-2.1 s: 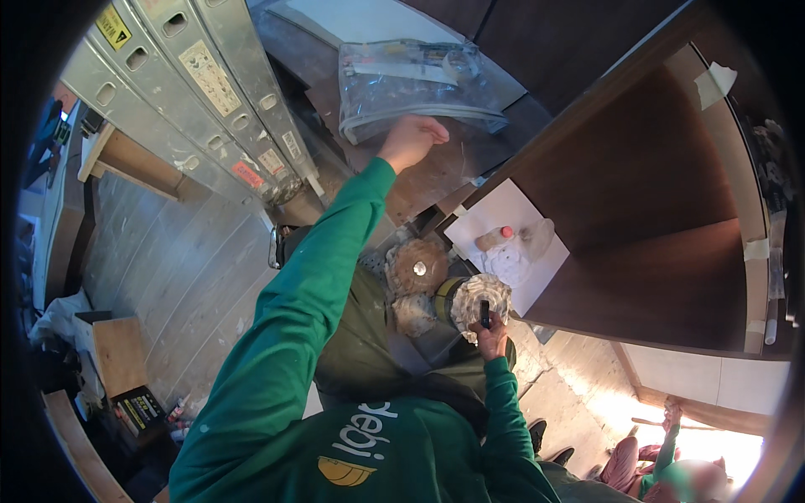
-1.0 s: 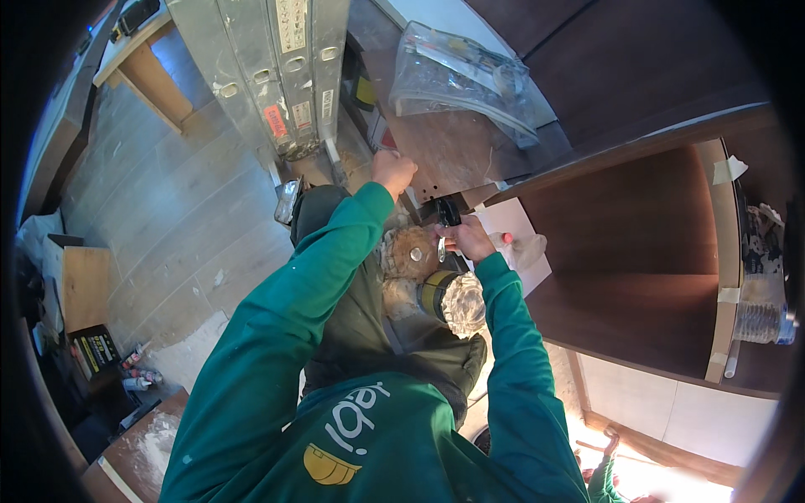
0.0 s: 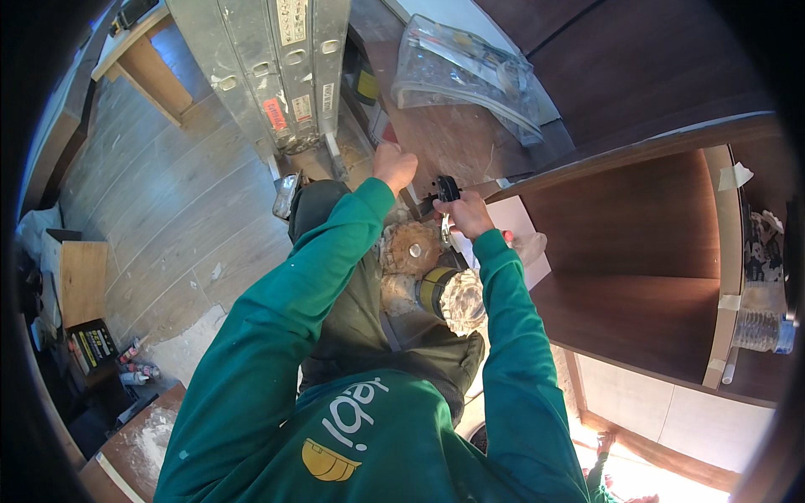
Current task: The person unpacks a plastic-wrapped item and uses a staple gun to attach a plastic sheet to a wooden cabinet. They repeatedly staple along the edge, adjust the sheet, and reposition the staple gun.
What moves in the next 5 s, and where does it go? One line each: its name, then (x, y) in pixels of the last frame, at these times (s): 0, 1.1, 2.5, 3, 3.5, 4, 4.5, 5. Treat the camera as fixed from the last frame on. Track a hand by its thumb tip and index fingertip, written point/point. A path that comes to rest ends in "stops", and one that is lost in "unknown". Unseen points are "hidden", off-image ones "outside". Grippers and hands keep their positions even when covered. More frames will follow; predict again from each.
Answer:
black and silver stapler-like punch tool: (447, 196) (446, 192) (446, 188) (448, 190) (467, 202) (476, 213) (455, 187) (456, 185)
left hand: (412, 158)/(408, 161) (410, 161)/(412, 162) (418, 144)/(422, 156) (422, 144)/(431, 152) (425, 142)/(437, 153) (422, 141)/(433, 151) (420, 142)/(425, 153) (420, 143)/(426, 153)
right hand: (438, 205)/(443, 209) (432, 206)/(437, 215) (431, 207)/(443, 211) (438, 200)/(436, 207) (460, 213)/(456, 219) (468, 224)/(465, 230) (448, 198)/(443, 206) (441, 197)/(448, 207)

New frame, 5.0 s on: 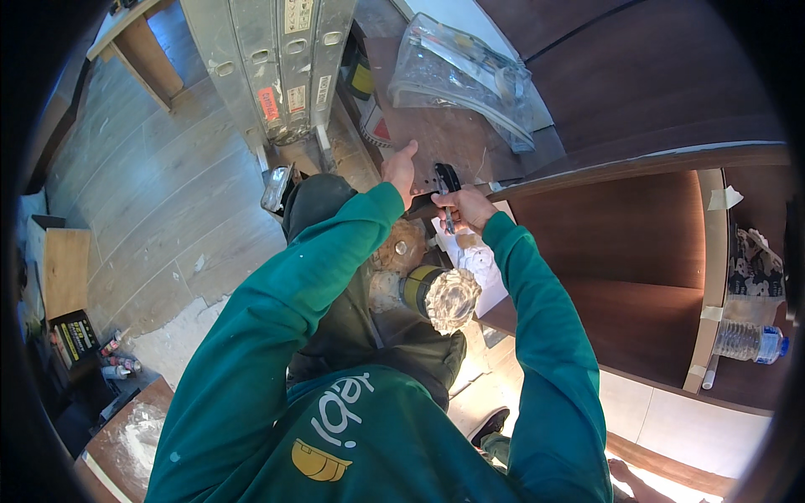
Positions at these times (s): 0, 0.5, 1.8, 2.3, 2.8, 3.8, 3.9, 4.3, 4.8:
black and silver stapler-like punch tool: (448, 185) (443, 184) (472, 294) (454, 303) (463, 308) (495, 207) (496, 205) (471, 287) (452, 298)
left hand: (413, 142)/(418, 151) (414, 141)/(421, 149) (355, 123)/(362, 138) (353, 202)/(364, 202) (359, 202)/(356, 192) (454, 150)/(453, 149) (457, 153)/(456, 151) (454, 160)/(454, 157) (452, 142)/(449, 142)
right hand: (432, 197)/(439, 206) (423, 199)/(438, 208) (456, 299)/(464, 299) (445, 312)/(464, 303) (448, 314)/(466, 302) (493, 199)/(479, 201) (495, 200)/(480, 201) (468, 283)/(460, 282) (438, 302)/(460, 299)

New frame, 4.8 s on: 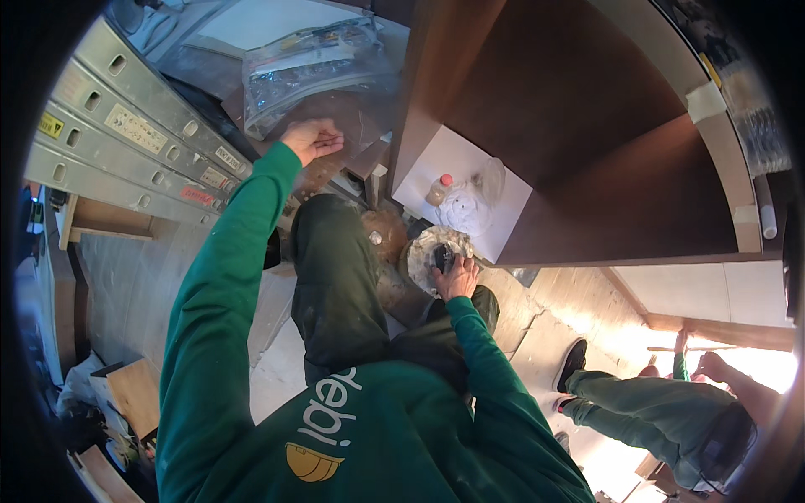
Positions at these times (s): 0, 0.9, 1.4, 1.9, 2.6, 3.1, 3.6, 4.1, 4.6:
left hand: (334, 126)/(334, 127) (395, 285)/(401, 265) (387, 293)/(390, 283) (401, 318)/(402, 314) (313, 242)/(317, 240) (379, 245)/(375, 223) (358, 262)/(349, 256) (330, 221)/(328, 217) (327, 228)/(325, 224)
right hand: (434, 270)/(457, 256) (400, 258)/(383, 256) (450, 248)/(441, 242) (486, 212)/(485, 210) (432, 275)/(460, 250) (432, 278)/(461, 253) stops

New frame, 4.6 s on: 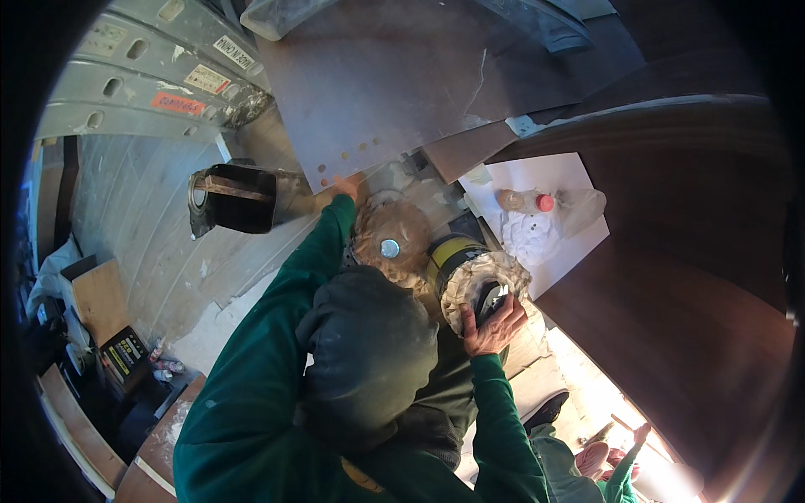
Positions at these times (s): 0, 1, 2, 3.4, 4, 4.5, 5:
black and silver stapler-like punch tool: (491, 302) (491, 302) (491, 302) (524, 382) (530, 443) (498, 466) (444, 446)
left hand: (356, 172)/(354, 165) (365, 179)/(369, 176) (394, 194)/(386, 196) (576, 226)/(567, 219) (458, 414)/(461, 397) (434, 449)/(436, 403) (414, 417)/(415, 407)
right hand: (464, 307)/(512, 292) (464, 305)/(513, 289) (462, 305)/(508, 289) (520, 369)/(511, 354) (564, 401)/(512, 399) (541, 416)/(487, 412) (509, 414)/(441, 365)

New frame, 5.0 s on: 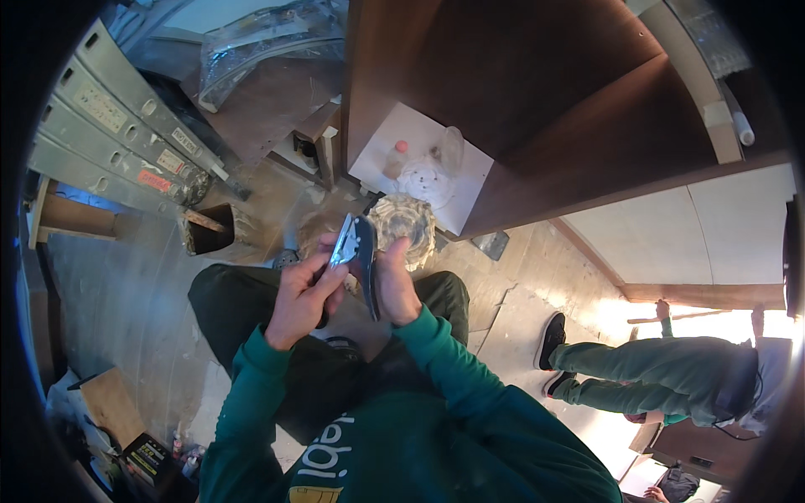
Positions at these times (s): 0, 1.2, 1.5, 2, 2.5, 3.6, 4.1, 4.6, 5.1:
black and silver stapler-like punch tool: (355, 249) (340, 247) (340, 247) (318, 219) (312, 233) (357, 209) (329, 220) (340, 224) (334, 230)
left hand: (344, 268)/(347, 270) (318, 273)/(321, 283) (320, 274)/(323, 285) (298, 243)/(313, 253) (305, 246)/(314, 251) (361, 289)/(332, 209) (341, 282)/(307, 219) (342, 280)/(315, 228) (334, 276)/(296, 224)
right hand: (402, 226)/(345, 226) (457, 204)/(458, 204) (455, 207)/(460, 209) (485, 281)/(485, 276) (341, 245)/(324, 251) (358, 194)/(347, 201) (373, 195)/(328, 211) (362, 191)/(340, 211) (341, 221)/(328, 211)

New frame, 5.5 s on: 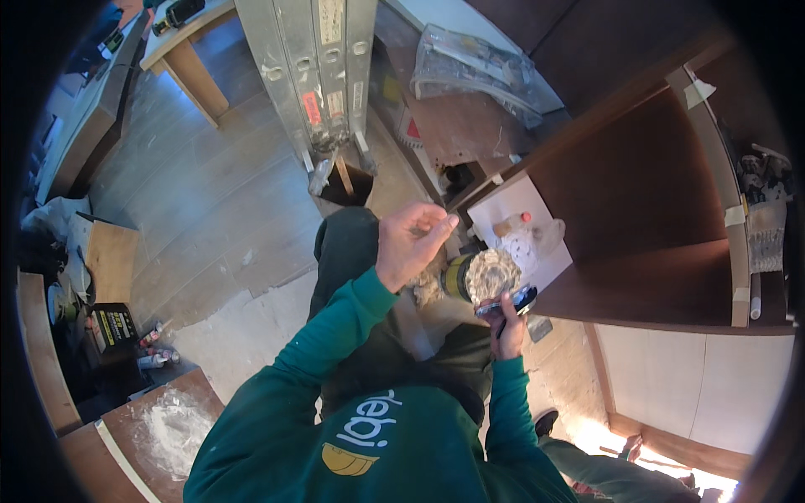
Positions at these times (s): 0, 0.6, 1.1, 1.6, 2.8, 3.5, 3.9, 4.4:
black and silver stapler-like punch tool: (511, 304) (501, 265) (510, 310) (489, 251) (489, 176) (479, 164) (477, 150) (457, 157)
clear plastic zip bag: (475, 69) (475, 69) (478, 74) (477, 83) (477, 103) (492, 109) (485, 95) (483, 99)
left hand: (454, 219)/(445, 215) (444, 128)/(438, 129) (417, 92)/(409, 87) (441, 115)/(434, 112) (473, 153)/(477, 150) (511, 105)/(510, 88) (464, 113)/(466, 115) (456, 99)/(459, 99)
right hand: (506, 294)/(498, 292) (489, 268)/(488, 258) (500, 308)/(501, 296) (480, 249)/(483, 235) (472, 163)/(488, 163) (467, 159)/(483, 158) (467, 145)/(477, 139) (461, 123)/(460, 133)

